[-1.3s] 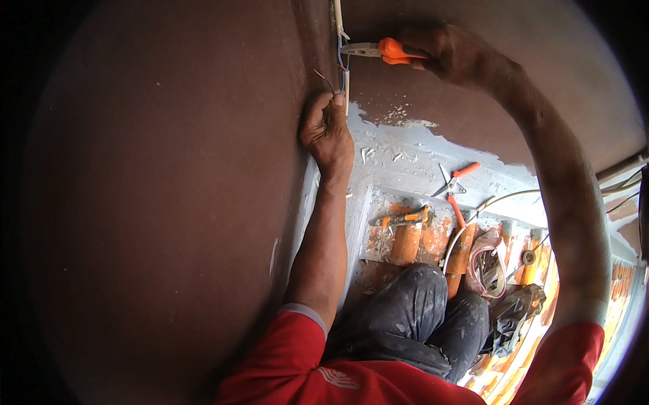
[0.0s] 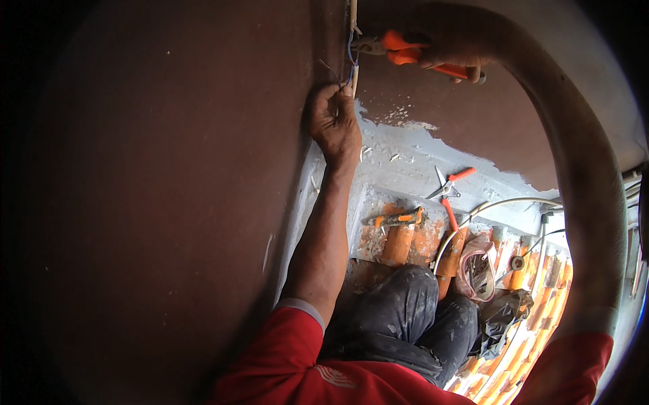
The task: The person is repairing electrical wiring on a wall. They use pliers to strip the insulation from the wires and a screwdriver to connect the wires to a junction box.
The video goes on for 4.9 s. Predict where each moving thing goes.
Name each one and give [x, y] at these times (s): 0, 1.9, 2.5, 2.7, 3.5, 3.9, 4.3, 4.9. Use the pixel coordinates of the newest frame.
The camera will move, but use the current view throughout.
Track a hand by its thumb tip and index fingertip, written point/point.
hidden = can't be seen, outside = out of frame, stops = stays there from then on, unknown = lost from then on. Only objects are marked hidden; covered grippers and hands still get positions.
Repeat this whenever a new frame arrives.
orange-handled combination pliers: [401, 48] [385, 53] [388, 57] [387, 57] [388, 75] [381, 92] [393, 93] [407, 76]
right hand: [420, 63]/[429, 56] [419, 62]/[408, 54] [407, 68]/[384, 43] [411, 71]/[391, 46] [406, 87]/[402, 74] [399, 115]/[399, 103] [404, 113]/[411, 104] [428, 89]/[436, 83]

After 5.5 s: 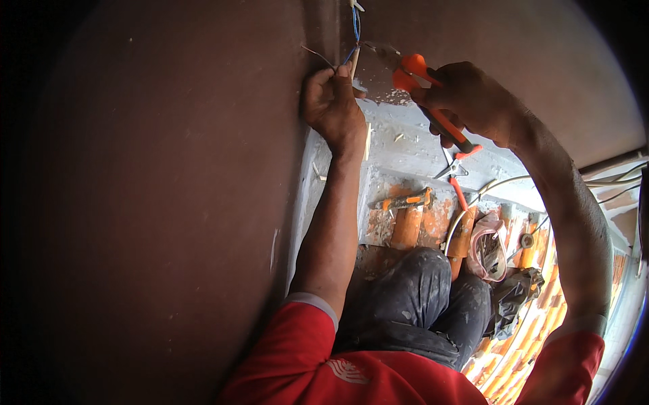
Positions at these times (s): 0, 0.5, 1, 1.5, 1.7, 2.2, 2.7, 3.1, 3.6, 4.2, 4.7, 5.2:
orange-handled combination pliers: [413, 78] [380, 96] [353, 95] [379, 161] [349, 115] [348, 123] [363, 96] [381, 93] [370, 99] [327, 98] [345, 95] [339, 93]
white cable with exposed wires and junction box: [355, 53] [349, 54] [346, 38] [350, 57] [357, 55] [356, 53] [344, 39] [353, 38] [353, 40] [342, 47] [359, 46] [358, 45]
left hand: [343, 68]/[338, 70] [347, 77]/[343, 77] [329, 108]/[345, 91] [348, 81]/[350, 71] [355, 82]/[358, 71] [372, 61]/[373, 74] [341, 91]/[363, 88] [340, 101]/[366, 90] [372, 78]/[384, 69] [387, 48]/[396, 57] [392, 61]/[395, 56] [396, 63]/[397, 54]
right hand: [411, 92]/[423, 101] [379, 100]/[375, 135] [345, 97]/[326, 117] [387, 176]/[359, 180] [347, 128]/[326, 133] [344, 133]/[324, 134] [374, 104]/[344, 109] [391, 98]/[366, 111] [364, 113]/[362, 119] [316, 110]/[322, 118] [325, 108]/[325, 110] [318, 104]/[322, 103]

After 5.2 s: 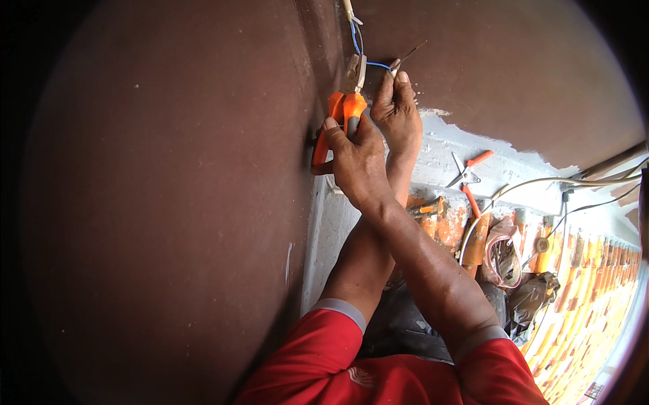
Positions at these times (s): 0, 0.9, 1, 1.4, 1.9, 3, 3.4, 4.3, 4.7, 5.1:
orange-handled combination pliers: [347, 108] [352, 108] [355, 107] [388, 125] [439, 96] [403, 55] [396, 50] [395, 60] [395, 66] [420, 69]
white cable with exposed wires and junction box: [363, 59] [365, 60] [367, 57] [363, 61] [352, 66] [356, 68] [350, 73] [356, 67] [366, 65] [358, 63]
left hand: [402, 75]/[402, 65] [401, 76]/[401, 66] [403, 75]/[403, 66] [401, 98]/[407, 96] [368, 97]/[369, 97] [373, 98]/[376, 105] [356, 101]/[358, 94] [384, 93]/[378, 87] [394, 87]/[392, 89] [389, 89]/[385, 84]
right hand: [327, 121]/[332, 119] [337, 118]/[335, 128] [337, 117]/[337, 127] [389, 138]/[374, 139] [451, 116]/[450, 102] [445, 66]/[426, 39] [427, 55]/[409, 29] [440, 80]/[427, 63] [438, 90]/[433, 77] [439, 99]/[438, 83]

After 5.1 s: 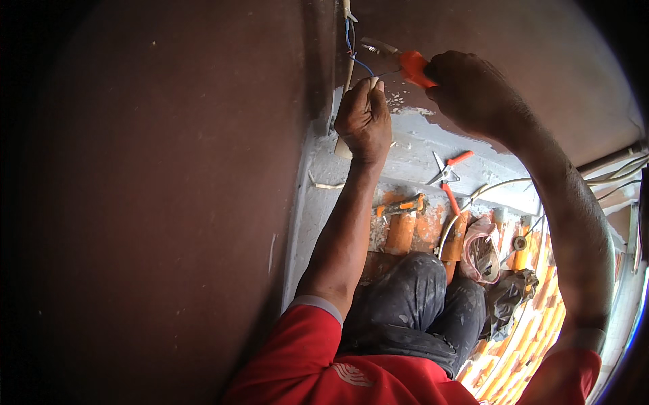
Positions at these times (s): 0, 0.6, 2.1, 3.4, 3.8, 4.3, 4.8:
orange-handled combination pliers: [414, 68] [384, 96] [365, 101] [355, 101] [401, 169] [376, 99] [366, 94]
white cable with exposed wires and junction box: [353, 59] [355, 46] [347, 48] [357, 48] [337, 62] [337, 46] [337, 43]
left hand: [381, 86]/[377, 80] [369, 101]/[379, 91] [343, 106]/[346, 99] [326, 136]/[321, 106] [337, 95]/[348, 92] [336, 91]/[348, 102] [343, 100]/[348, 100]
right hand: [430, 97]/[430, 83] [384, 105]/[380, 111] [361, 111]/[355, 119] [349, 98]/[331, 109] [411, 172]/[378, 183] [390, 102]/[363, 126] [370, 93]/[352, 122]

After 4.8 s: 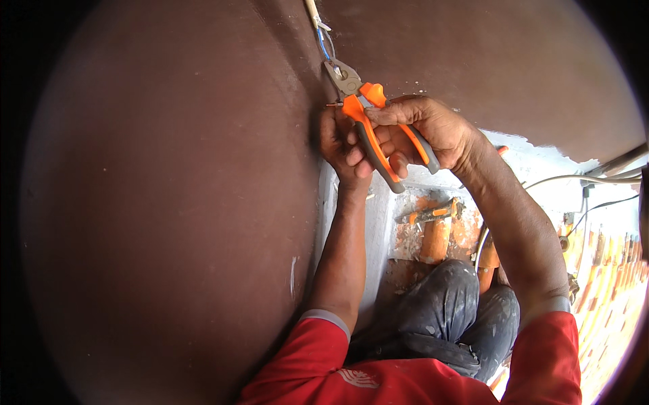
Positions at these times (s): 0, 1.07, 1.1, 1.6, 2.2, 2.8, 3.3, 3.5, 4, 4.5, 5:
orange-handled combination pliers: [367, 106] [362, 115] [363, 112] [376, 109] [364, 113] [395, 82] [432, 144] [444, 196] [381, 126] [373, 108] [378, 106]
white cable with exposed wires and junction box: [329, 54] [330, 55] [331, 55] [335, 54] [333, 55] [339, 68] [337, 68] [346, 71] [353, 61] [351, 53] [351, 52]
left hand: [345, 116]/[355, 112] [346, 120]/[349, 114] [344, 116]/[351, 112] [339, 107]/[351, 104] [332, 113]/[346, 104] [339, 105]/[355, 119] [350, 99]/[369, 99] [361, 95]/[373, 94] [365, 92]/[381, 87] [358, 104]/[379, 96] [363, 103]/[380, 93]
right hand: [370, 105]/[359, 138] [366, 119]/[349, 142] [367, 115]/[346, 141] [381, 105]/[355, 141] [363, 125]/[348, 145] [412, 95]/[414, 85] [435, 158]/[426, 158] [449, 217]/[429, 206] [381, 155]/[366, 141] [379, 128]/[361, 124] [385, 121]/[364, 125]

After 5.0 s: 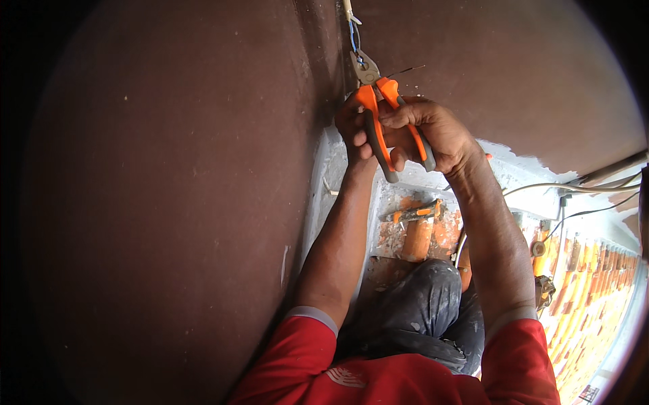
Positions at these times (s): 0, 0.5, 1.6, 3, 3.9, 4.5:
orange-handled combination pliers: [379, 102] [369, 102] [373, 175] [514, 327] [507, 305] [501, 306]
white cable with exposed wires and junction box: [356, 50] [357, 47] [353, 63] [358, 70] stops
left hand: [357, 101]/[374, 93] [341, 108]/[357, 89] [377, 97]/[366, 95] [345, 132]/[345, 133] [424, 237]/[421, 232] [381, 235]/[382, 230]
right hand: [386, 117]/[363, 119] [360, 111]/[348, 112] [384, 198]/[359, 184] [507, 331]/[511, 327] [501, 312]/[512, 310] [503, 305]/[507, 307]

